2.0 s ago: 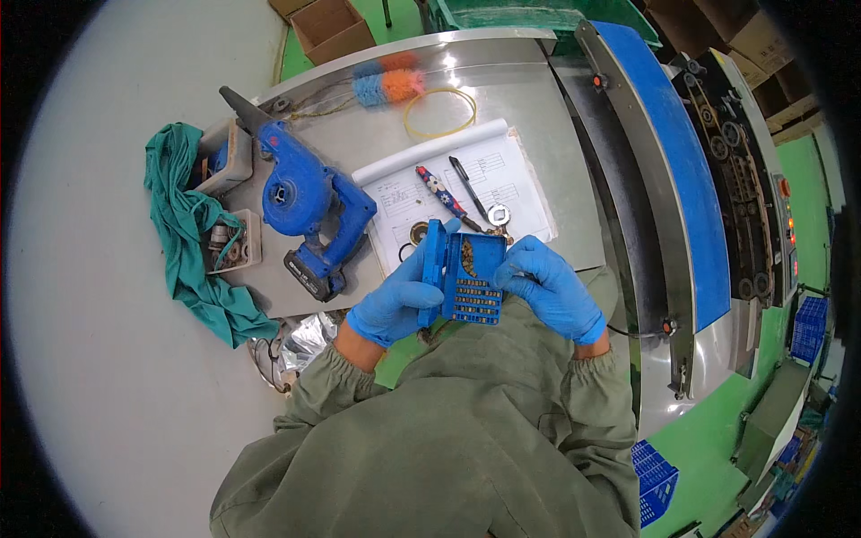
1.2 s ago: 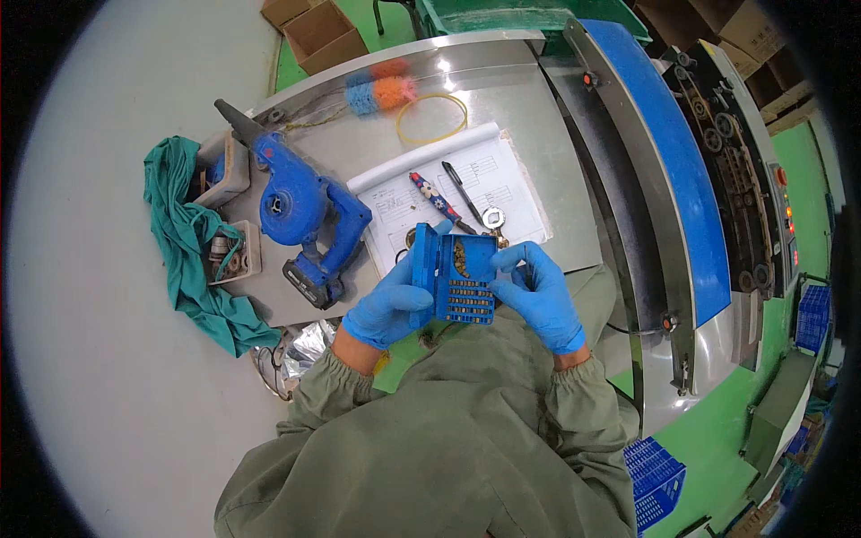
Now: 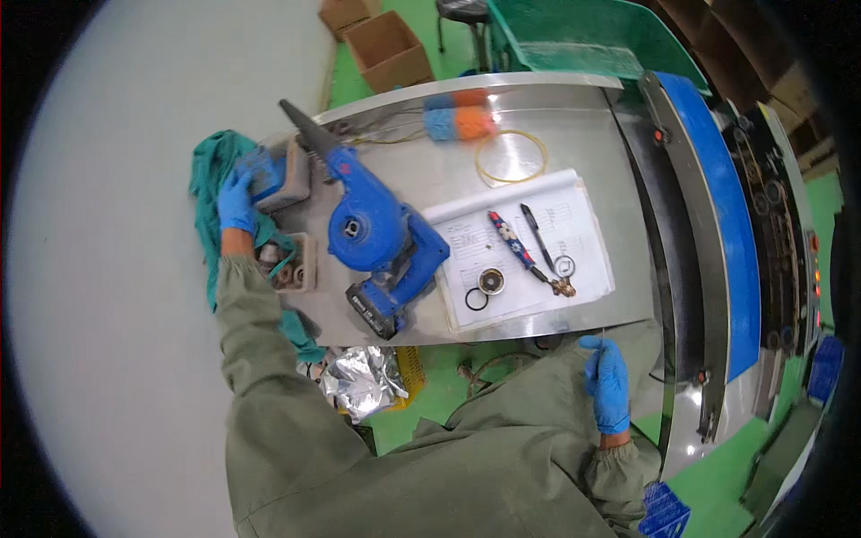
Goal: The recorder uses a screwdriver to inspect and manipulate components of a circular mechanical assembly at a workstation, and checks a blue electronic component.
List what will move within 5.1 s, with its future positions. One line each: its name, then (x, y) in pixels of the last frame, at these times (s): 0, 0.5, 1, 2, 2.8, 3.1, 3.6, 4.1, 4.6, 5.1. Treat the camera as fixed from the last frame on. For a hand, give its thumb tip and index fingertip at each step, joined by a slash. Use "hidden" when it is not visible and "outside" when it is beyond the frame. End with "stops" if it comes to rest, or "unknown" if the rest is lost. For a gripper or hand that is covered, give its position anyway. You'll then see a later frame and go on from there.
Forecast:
round metal wheel housing: (491, 281) (491, 281) (491, 281) (490, 279) (551, 294) (554, 299) (550, 303) (499, 270) stops
left hand: (248, 172)/(251, 162) (254, 189)/(241, 179) (465, 331)/(469, 306) (475, 283)/(500, 269) (536, 304)/(558, 276) (538, 313)/(558, 280) (534, 316)/(560, 284) (491, 279)/(502, 257) (453, 286)/(461, 265) (464, 296)/(460, 292)
right hand: (604, 349)/(589, 346) (518, 279)/(522, 270) (502, 250)/(503, 251) (544, 325)/(540, 314) (550, 313)/(594, 284) (550, 315)/(593, 287) (556, 312)/(592, 278) (535, 315)/(542, 304) (477, 304)/(477, 305) (483, 307)/(489, 311)

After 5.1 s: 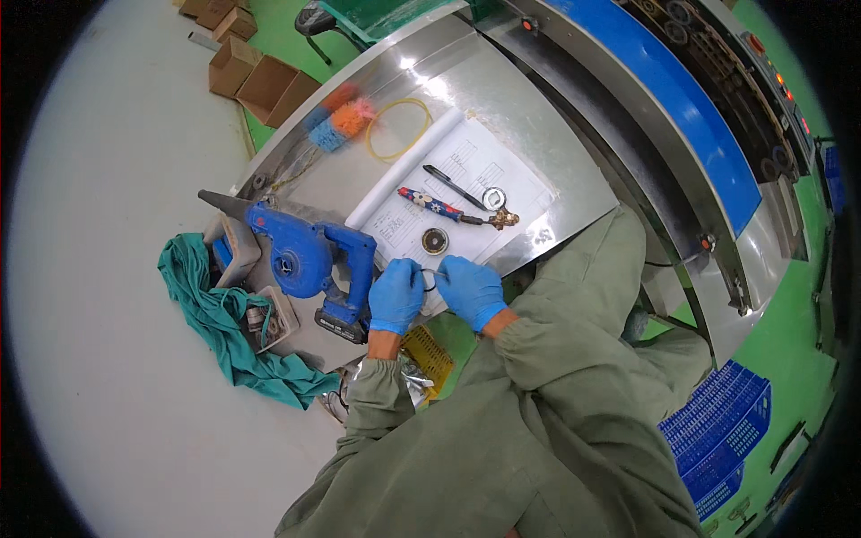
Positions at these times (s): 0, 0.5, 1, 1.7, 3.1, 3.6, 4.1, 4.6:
round metal wheel housing: (435, 241) (435, 241) (435, 241) (435, 238) (469, 250) (470, 254) (408, 236) (398, 200)
black rubber O-ring: (426, 280) (418, 272) (407, 238) (416, 238) (469, 250) (469, 254) hidden hidden
thin black-handled pick tool: hidden (514, 229) (531, 224) (536, 227) hidden hidden hidden hidden
left hand: (421, 273)/(417, 271) (412, 265)/(406, 263) (391, 234)/(389, 232) (417, 242)/(413, 230) (483, 265)/(460, 229) (484, 273)/(463, 235) (434, 246)/(409, 215) (424, 222)/(402, 160)
right hand: (441, 274)/(450, 275) (507, 241)/(496, 245) (523, 237)/(505, 244) (528, 240)/(509, 245) (464, 247)/(486, 238) (464, 254)/(482, 249) (509, 213)/(515, 190) (501, 185)/(512, 180)

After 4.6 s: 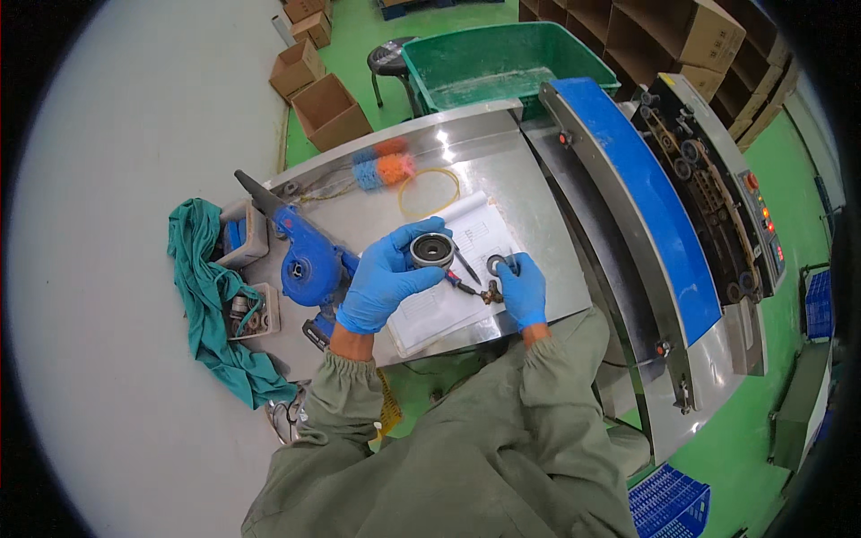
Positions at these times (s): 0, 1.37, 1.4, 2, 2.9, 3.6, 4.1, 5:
round metal wheel housing: (432, 250) (507, 230) (508, 231) (508, 255) (470, 262) (461, 288) (424, 314) (451, 306)
round metal cover disc: (498, 265) (579, 211) (579, 212) (514, 252) (470, 259) (458, 286) (422, 312) (449, 304)
left hand: (440, 274)/(436, 221) (511, 275)/(514, 192) (512, 276)/(514, 193) (519, 293)/(505, 195) (481, 287)/(463, 228) (439, 274)/(472, 257) (417, 301)/(433, 289) (458, 300)/(462, 284)
right hand: (498, 267)/(508, 266) (595, 229)/(587, 211) (594, 230)/(589, 208) (529, 274)/(528, 232) (473, 289)/(467, 257) (472, 297)/(463, 276) (505, 306)/(499, 280) (501, 296)/(501, 281)

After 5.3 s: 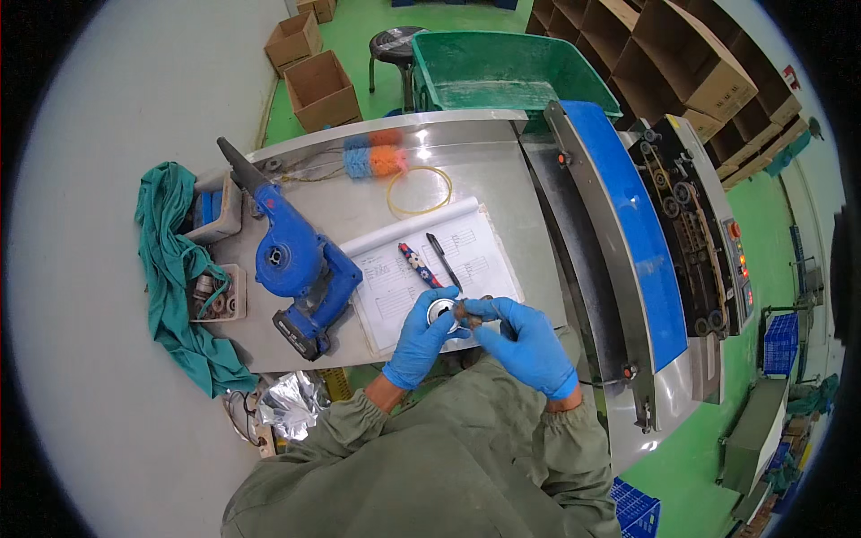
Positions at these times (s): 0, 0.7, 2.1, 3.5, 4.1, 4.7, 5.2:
round metal wheel housing: (443, 315) (471, 323) (472, 315) (480, 326) (475, 343) (451, 306) (383, 334)
round metal cover disc: (443, 313) (471, 323) (472, 315) (480, 326) (475, 343) (419, 338) (383, 334)
brass cross-shaped key: (467, 315) hidden hidden hidden hidden hidden (373, 229)
left hand: (454, 309)/(456, 293) (487, 335)/(485, 307) (482, 327)/(486, 302) (490, 343)/(493, 306) (480, 334)/(491, 334) (445, 302)/(452, 292) (383, 327)/(388, 315)
right hand: (483, 329)/(477, 305) (494, 327)/(476, 316) (489, 322)/(484, 309) (496, 331)/(501, 314) (495, 352)/(489, 342) (456, 308)/(461, 314) (385, 230)/(394, 244)

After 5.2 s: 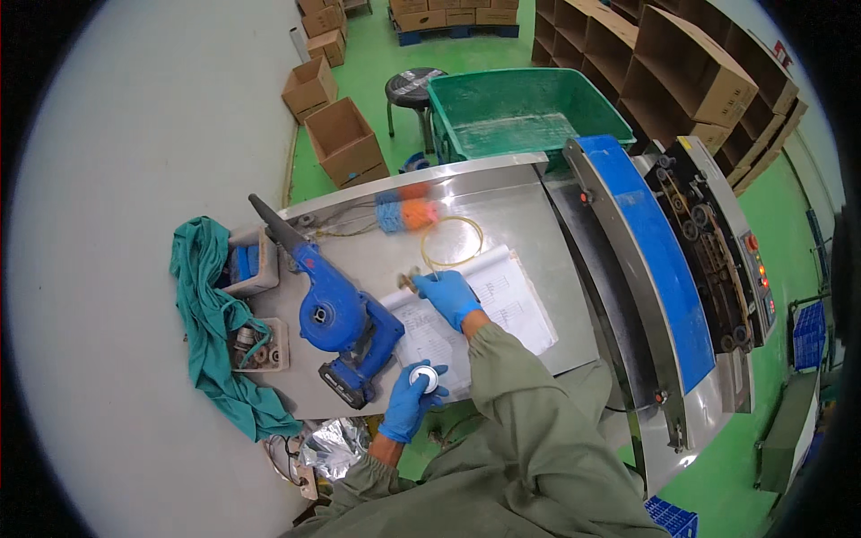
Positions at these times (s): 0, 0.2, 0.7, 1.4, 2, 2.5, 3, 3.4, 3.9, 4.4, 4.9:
round metal wheel housing: (424, 379) (437, 379) (508, 311) (545, 362) (679, 325) (726, 198) (700, 183) (689, 193) stops
brass cross-shaped key: (408, 280) (370, 252) stops
red, white and blue screwdriver: (454, 312) (454, 312) (454, 312) (434, 320) (605, 141) (657, 133) (670, 147) (678, 148) (676, 147) (666, 125) (421, 210)
thin black-handled pick tool: hidden hidden (520, 301) (503, 295) stops
left hand: (425, 374)/(428, 361) (440, 372)/(447, 365) (513, 312)/(514, 292) (441, 321)/(434, 331) (608, 140)/(604, 134) (660, 127)/(658, 134) (674, 138)/(668, 144) (683, 141)/(674, 141) (680, 135)/(670, 136) (669, 113)/(660, 117) (438, 176)/(428, 188)
right hand: (420, 281)/(429, 293) (454, 296)/(460, 301) (524, 315)/(525, 297) (547, 361)/(540, 356) (678, 328)/(674, 319) (728, 197)/(727, 200) (703, 184)/(706, 191) (689, 192)/(695, 193) (682, 193)/(689, 187) (682, 193)/(693, 190) (650, 295)/(656, 295)

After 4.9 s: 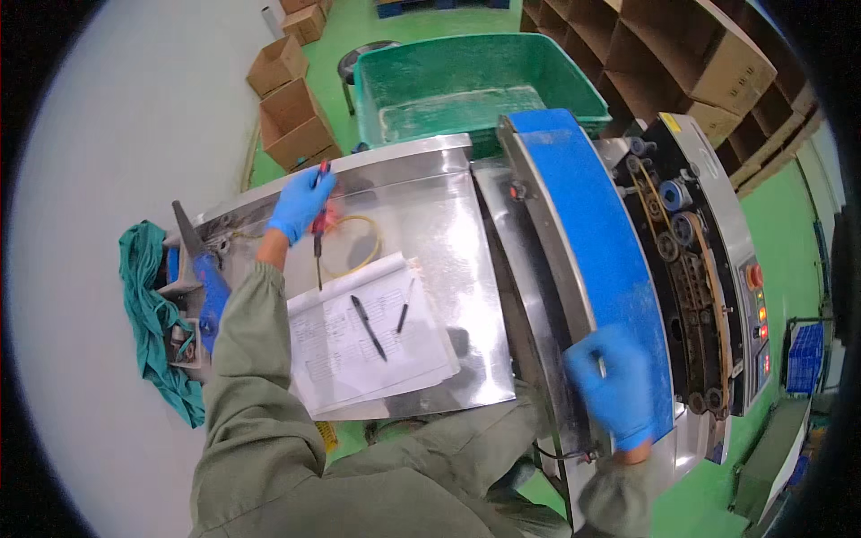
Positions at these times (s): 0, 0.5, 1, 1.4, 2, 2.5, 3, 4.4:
red, white and blue screwdriver: (320, 215) (304, 239) (292, 258) stops
yellow drive belt loop: (348, 246) (342, 250) (614, 199) (652, 152) (669, 156) (668, 202) (670, 217) (660, 188)
left hand: (336, 177)/(329, 189) (319, 242)/(312, 243) (557, 155)/(549, 161) (621, 150)/(614, 152) (636, 136)/(632, 143) (654, 161)/(642, 145) (672, 191)/(671, 182) (406, 313)/(406, 309)
right hand: (580, 354)/(589, 354) (458, 383)/(463, 373) (652, 245)/(641, 243) (694, 151)/(695, 155) (708, 181)/(708, 180) (695, 244)/(697, 234) (679, 271)/(681, 273) outside

